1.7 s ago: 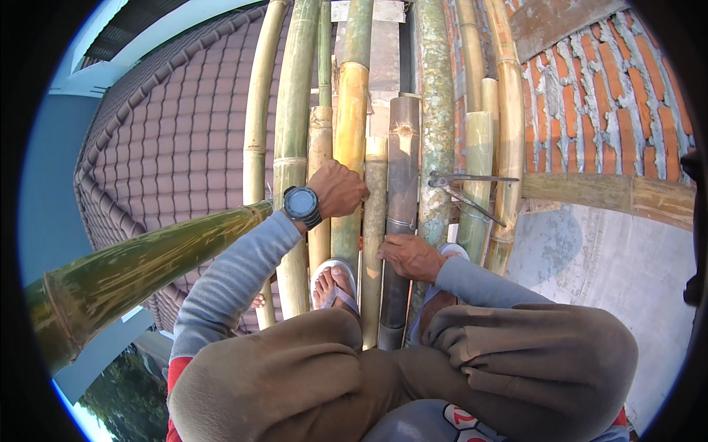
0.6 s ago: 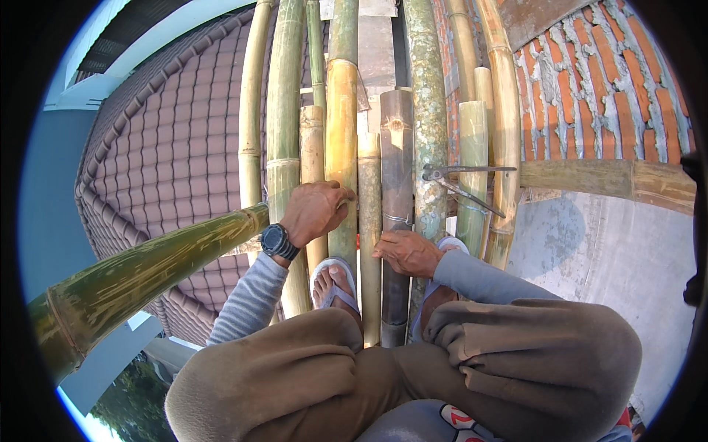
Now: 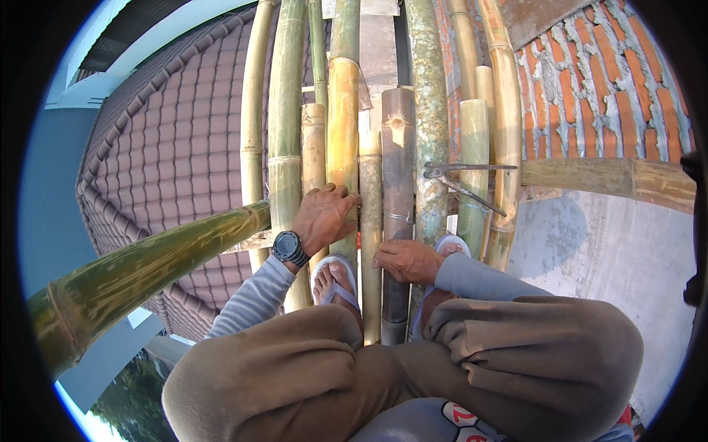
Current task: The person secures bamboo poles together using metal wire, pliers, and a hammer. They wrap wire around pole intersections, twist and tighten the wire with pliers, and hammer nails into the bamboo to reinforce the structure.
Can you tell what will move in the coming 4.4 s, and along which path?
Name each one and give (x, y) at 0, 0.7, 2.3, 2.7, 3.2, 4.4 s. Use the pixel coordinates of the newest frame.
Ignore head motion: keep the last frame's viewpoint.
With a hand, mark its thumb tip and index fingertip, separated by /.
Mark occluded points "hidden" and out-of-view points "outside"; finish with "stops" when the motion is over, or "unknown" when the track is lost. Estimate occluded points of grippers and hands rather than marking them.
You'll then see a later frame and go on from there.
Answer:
left hand: (353, 223)/(355, 202) (355, 220)/(364, 204) (360, 217)/(367, 204) (361, 208)/(371, 198) (379, 227)/(379, 215) (371, 227)/(372, 222)
right hand: (377, 269)/(383, 262) (377, 233)/(383, 231) (386, 242)/(381, 235) (396, 244)/(385, 234) (392, 242)/(385, 237) (385, 236)/(392, 233)

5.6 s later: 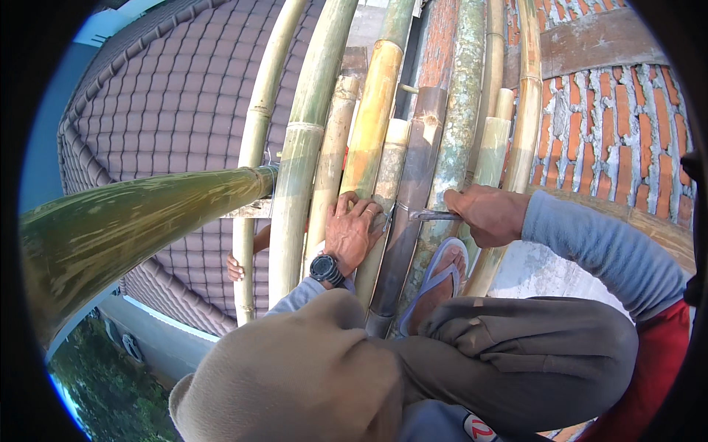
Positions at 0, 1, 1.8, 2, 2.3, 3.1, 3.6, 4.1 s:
long-handled metal pincer pliers: (442, 215) (397, 214) (415, 202) (417, 206) (420, 230) (416, 160) (446, 212) (455, 256)
short twisted wire tie: (388, 217) (386, 216) (386, 211) (385, 212) (384, 215) (383, 206) (387, 193) hidden
left hand: (381, 227)/(379, 210) (382, 230)/(381, 207) (387, 224)/(382, 211) (385, 219)/(380, 209) (376, 231)/(381, 206) (418, 163)/(402, 111) (459, 234)/(455, 195) (434, 273)/(431, 258)
right hand: (473, 229)/(463, 212) (423, 234)/(429, 230) (433, 196)/(421, 178) (441, 212)/(450, 198) (425, 233)/(448, 266) (438, 138)/(430, 132) (467, 222)/(474, 214) (457, 283)/(464, 267)

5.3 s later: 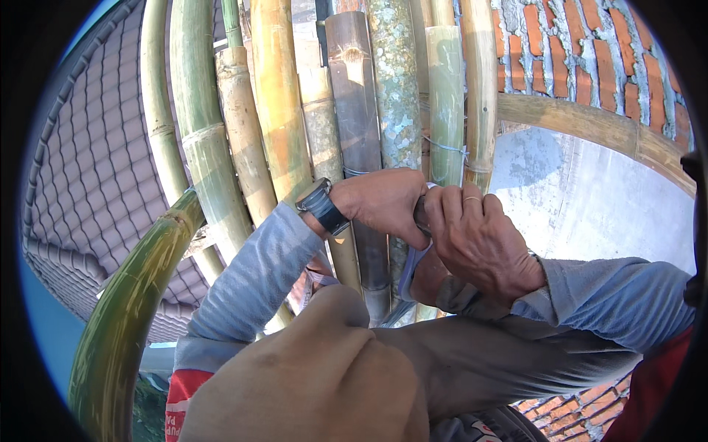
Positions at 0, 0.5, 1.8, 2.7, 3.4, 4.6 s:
long-handled metal pincer pliers: (421, 214) (434, 213) (390, 188) (396, 156) stops
left hand: (413, 245)/(414, 223) (425, 226)/(422, 213) (297, 231)/(292, 221) (334, 165)/(344, 153) (343, 156)/(352, 144) (320, 172)/(328, 162)
right hand: (453, 220)/(450, 193) (452, 233)/(459, 217) (426, 195)/(423, 183) (444, 287)/(447, 275) (441, 276)/(444, 262) (449, 275)/(448, 271)

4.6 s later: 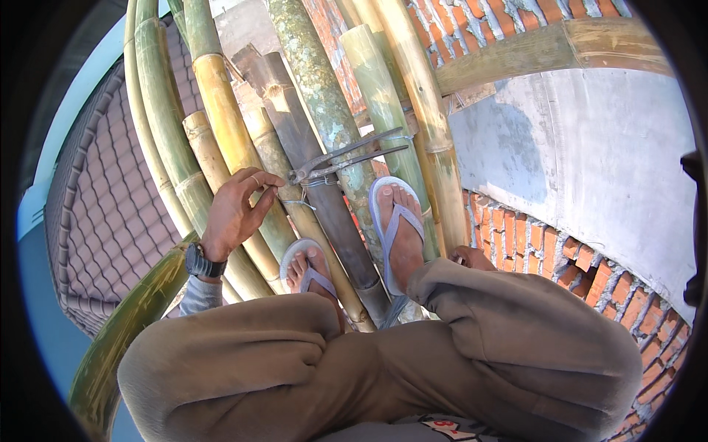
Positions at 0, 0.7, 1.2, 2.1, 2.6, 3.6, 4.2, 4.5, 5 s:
long piece of metal tie wire: hidden hidden (615, 179) outside (409, 181) (253, 214) (226, 179) (213, 158) (224, 167)
left hand: (273, 192)/(278, 182) (274, 192)/(280, 183) (292, 177)/(296, 165) (155, 114)/(245, 71) (187, 179)/(213, 165) (124, 185)/(129, 159) (96, 132)/(101, 117) (116, 133)/(112, 120) (121, 163)/(118, 157)
right hand: (452, 265)/(452, 261) (444, 265)/(446, 258) (674, 147)/(685, 192) unknown

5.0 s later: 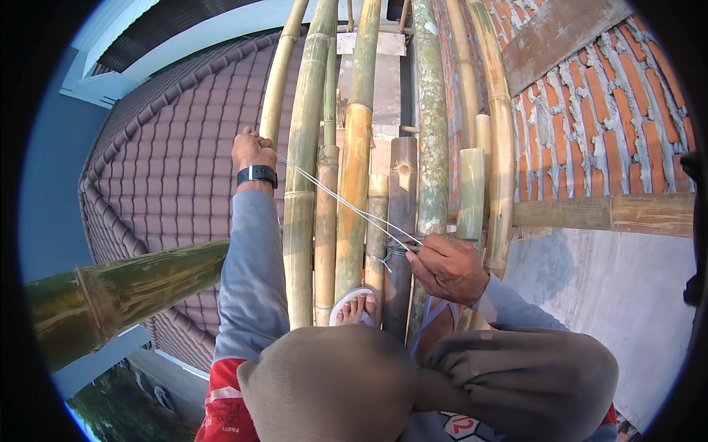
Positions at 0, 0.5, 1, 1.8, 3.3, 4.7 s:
long-handled metal pincer pliers: (403, 248) (403, 248) (403, 248) (454, 220) (456, 199) (450, 206)
long piece of metal tie wire: (345, 203) (307, 184) (309, 204) (297, 215) (297, 202) (304, 209)
left hand: (248, 136)/(244, 129) (401, 177)/(402, 141) (406, 232)/(409, 223) (396, 226)/(401, 210) (420, 202)/(419, 192) (411, 218)/(411, 201)
right hand: (411, 264)/(428, 267) (404, 244)/(414, 242) (423, 249)/(423, 230) (464, 250)/(464, 239) (476, 220)/(471, 193) (462, 228)/(457, 204)

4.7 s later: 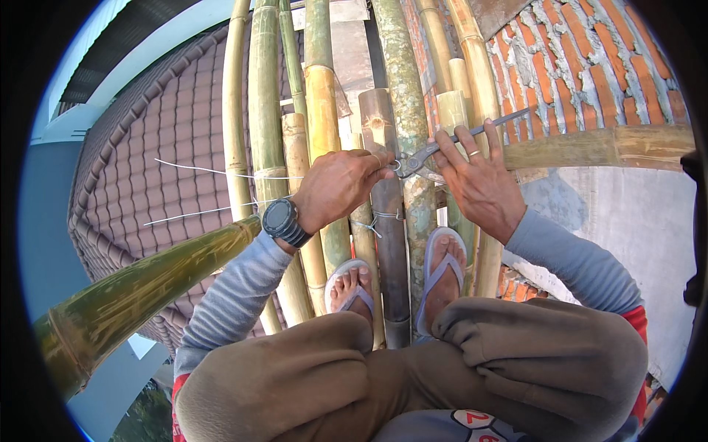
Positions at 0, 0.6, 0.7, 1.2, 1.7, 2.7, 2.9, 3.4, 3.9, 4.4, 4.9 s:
long-handled metal pincer pliers: (434, 156) (434, 183) (433, 185) (431, 188) (430, 196) (432, 200) (419, 183) (410, 186) (395, 202) stops
long piece of metal tie wire: (271, 186) (282, 179) (267, 175) (263, 171) (274, 172) (273, 156) (233, 111) (130, 226) (303, 194) (322, 222) (306, 208)
left hand: (390, 174)/(388, 156) (383, 193)/(391, 178) (373, 194)/(391, 178) (367, 196)/(392, 181) (363, 200)/(396, 182) (367, 193)/(386, 181) (341, 118)/(352, 97) (42, 213)/(55, 136) (214, 269)/(234, 248) (241, 364)/(244, 354) (221, 390)/(220, 377)
right hand: (451, 177)/(441, 151) (462, 194)/(458, 186) (459, 196)/(452, 183) (453, 202)/(456, 193) (461, 209)/(452, 199) (455, 212)/(448, 202) (430, 200)/(429, 188) (410, 182)/(418, 162) (423, 153)/(407, 151) (348, 193)/(337, 197) (311, 193)/(312, 192)

